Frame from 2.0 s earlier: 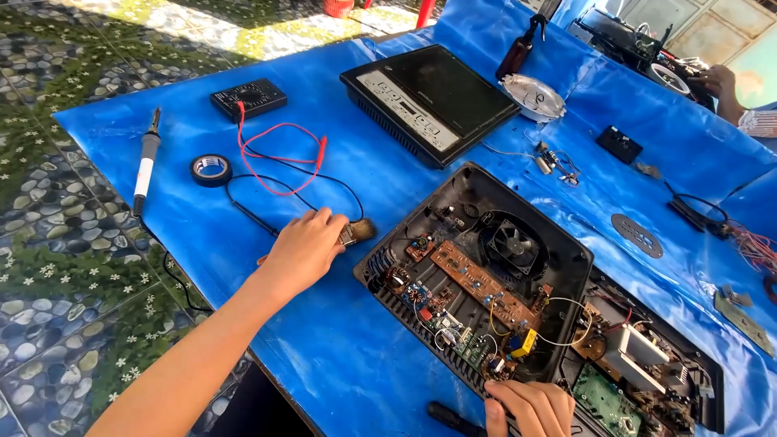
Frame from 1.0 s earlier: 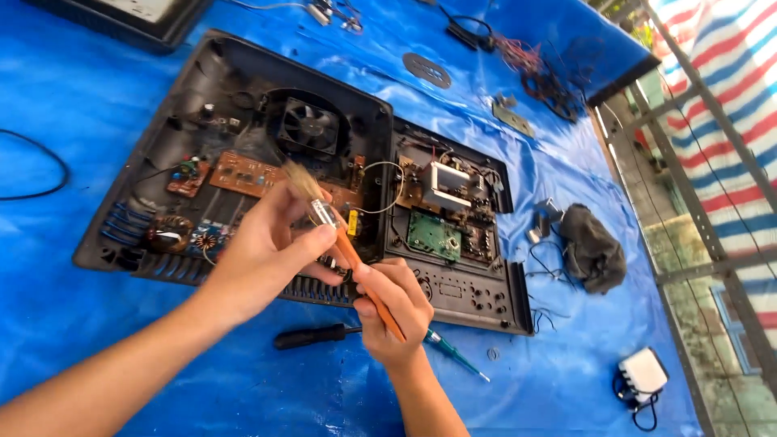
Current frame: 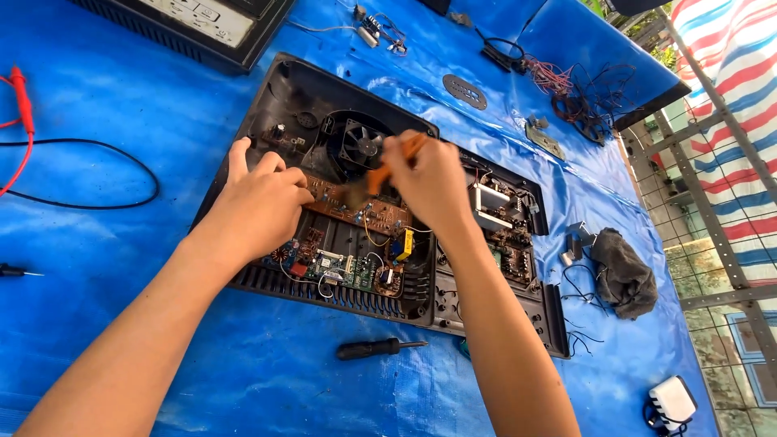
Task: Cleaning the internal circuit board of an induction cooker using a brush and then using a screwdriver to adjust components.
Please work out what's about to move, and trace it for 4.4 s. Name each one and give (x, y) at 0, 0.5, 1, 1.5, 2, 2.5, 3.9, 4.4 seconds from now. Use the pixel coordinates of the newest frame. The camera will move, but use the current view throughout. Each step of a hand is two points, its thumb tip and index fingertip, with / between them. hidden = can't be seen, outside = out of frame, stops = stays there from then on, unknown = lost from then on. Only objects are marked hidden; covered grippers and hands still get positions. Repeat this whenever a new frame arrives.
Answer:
orange-handled paintbrush: (384, 172) (401, 162) (381, 170) (406, 163) (399, 185) (416, 175) (353, 174) (460, 223)
right hand: (384, 146)/(382, 173) (404, 134)/(397, 160) (384, 150)/(381, 175) (404, 142)/(411, 168) (402, 164)/(405, 198) (407, 161)/(405, 193) (361, 162)/(355, 170) (477, 192)/(464, 215)

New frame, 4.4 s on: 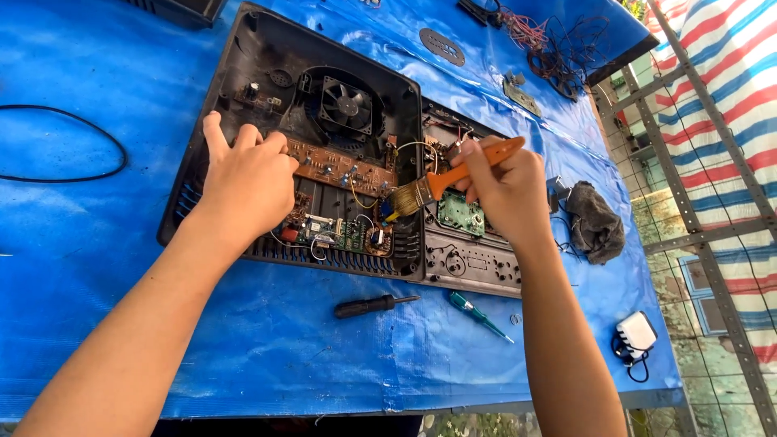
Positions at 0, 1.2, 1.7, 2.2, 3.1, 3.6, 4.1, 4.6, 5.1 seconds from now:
orange-handled paintbrush: (450, 177) (392, 181) (480, 156) (545, 242) (552, 266) (526, 210) (550, 207) (572, 204) (564, 245)
left hand: (281, 173)/(285, 178) (266, 172)/(284, 173) (249, 177)/(298, 165) (247, 178)/(294, 164) (253, 176)/(291, 170) stops
right hand: (467, 143)/(454, 169) (406, 149)/(391, 169) (502, 119)/(481, 147) (574, 224)/(552, 233) (564, 243)/(559, 269) (537, 196)/(527, 208) (563, 193)/(550, 217) (595, 192)/(573, 209) (594, 223)/(579, 242)

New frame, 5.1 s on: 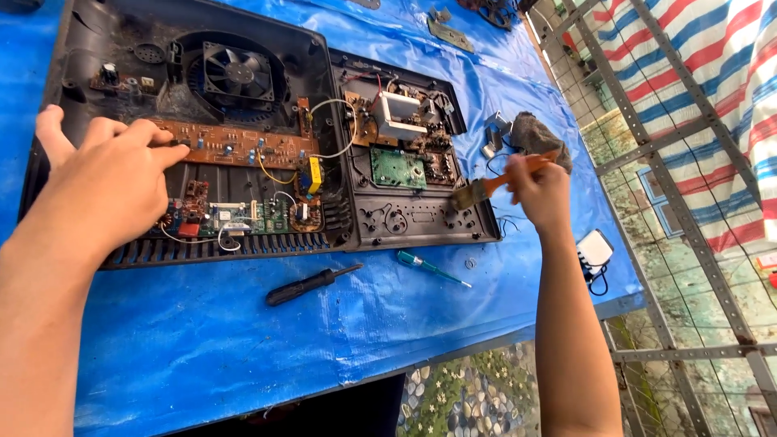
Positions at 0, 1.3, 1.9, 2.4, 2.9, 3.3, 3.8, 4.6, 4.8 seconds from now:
orange-handled paintbrush: (500, 182) hidden hidden (490, 218) (501, 202) (401, 125) (229, 66) (273, 43) (275, 46)
left hand: (147, 173)/(185, 158) (172, 166)/(172, 166) (181, 171)/(182, 169) (146, 187)/(180, 157) (139, 173)/(174, 153) (124, 145)/(156, 137) (139, 159)/(161, 158) (153, 156)/(168, 154) (151, 155)/(168, 154)

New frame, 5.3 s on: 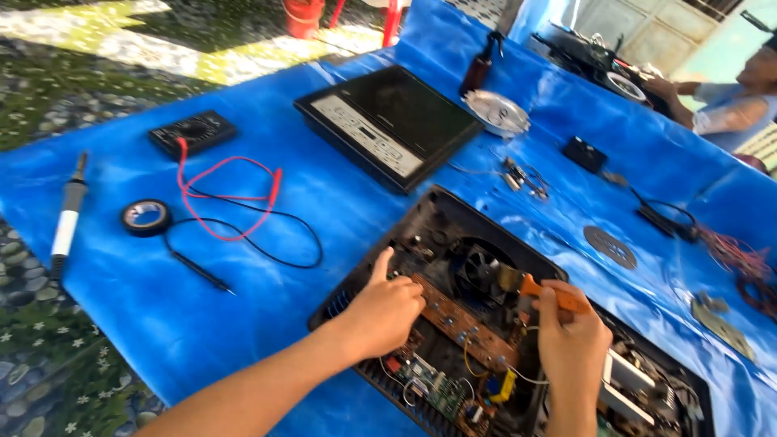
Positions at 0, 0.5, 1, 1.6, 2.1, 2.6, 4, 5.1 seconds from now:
orange-handled paintbrush: (535, 289) (519, 286) (532, 285) (541, 287) (538, 294) (538, 293) outside hidden
right hand: (549, 290)/(540, 285) (528, 289)/(519, 278) (538, 287)/(532, 278) (549, 288)/(540, 282) (551, 295)/(542, 287) (555, 292)/(544, 284) outside unknown

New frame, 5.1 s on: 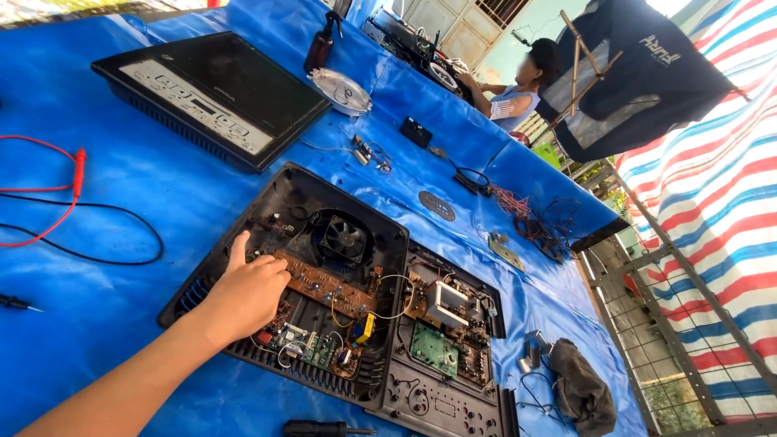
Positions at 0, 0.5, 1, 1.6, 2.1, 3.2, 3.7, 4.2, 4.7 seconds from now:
orange-handled paintbrush: hidden hidden (558, 399) (471, 318) (437, 318) (342, 277) (336, 276) stops
left hand: (274, 281)/(281, 286) (277, 279)/(282, 283) (275, 284)/(287, 278) (274, 278)/(290, 269) (291, 269)/(302, 257) (280, 249)/(292, 240) (278, 247)/(291, 238) (277, 245)/(290, 235) (278, 242)/(291, 230)

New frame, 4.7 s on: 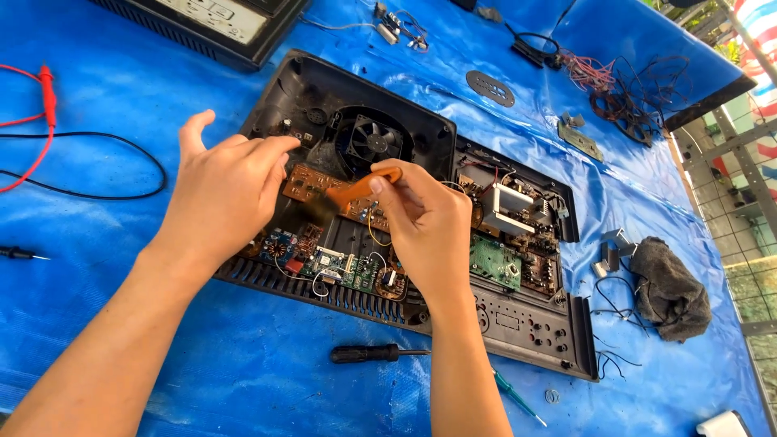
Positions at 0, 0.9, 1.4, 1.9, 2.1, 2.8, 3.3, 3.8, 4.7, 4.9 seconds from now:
orange-handled paintbrush: (350, 193) (355, 201) (334, 197) (320, 192) (322, 189) (324, 184) (322, 199) (350, 183) (353, 197) (362, 198)
left hand: (279, 161)/(294, 144) (287, 164)/(304, 145) (281, 161)/(297, 141) (278, 162)/(294, 140) (276, 157)/(291, 137) (272, 148)/(286, 129) (270, 150)/(287, 129) (271, 153)/(288, 130) (268, 150)/(285, 128) (255, 144)/(265, 125)
right hand: (378, 181)/(372, 168) (376, 185)/(367, 177) (368, 183)/(360, 170) (359, 186)/(352, 169) (358, 183)/(353, 166) (360, 183)/(355, 165) (365, 183)/(359, 164) (384, 180)/(378, 163) (389, 178)/(383, 162) (395, 179)/(389, 163)

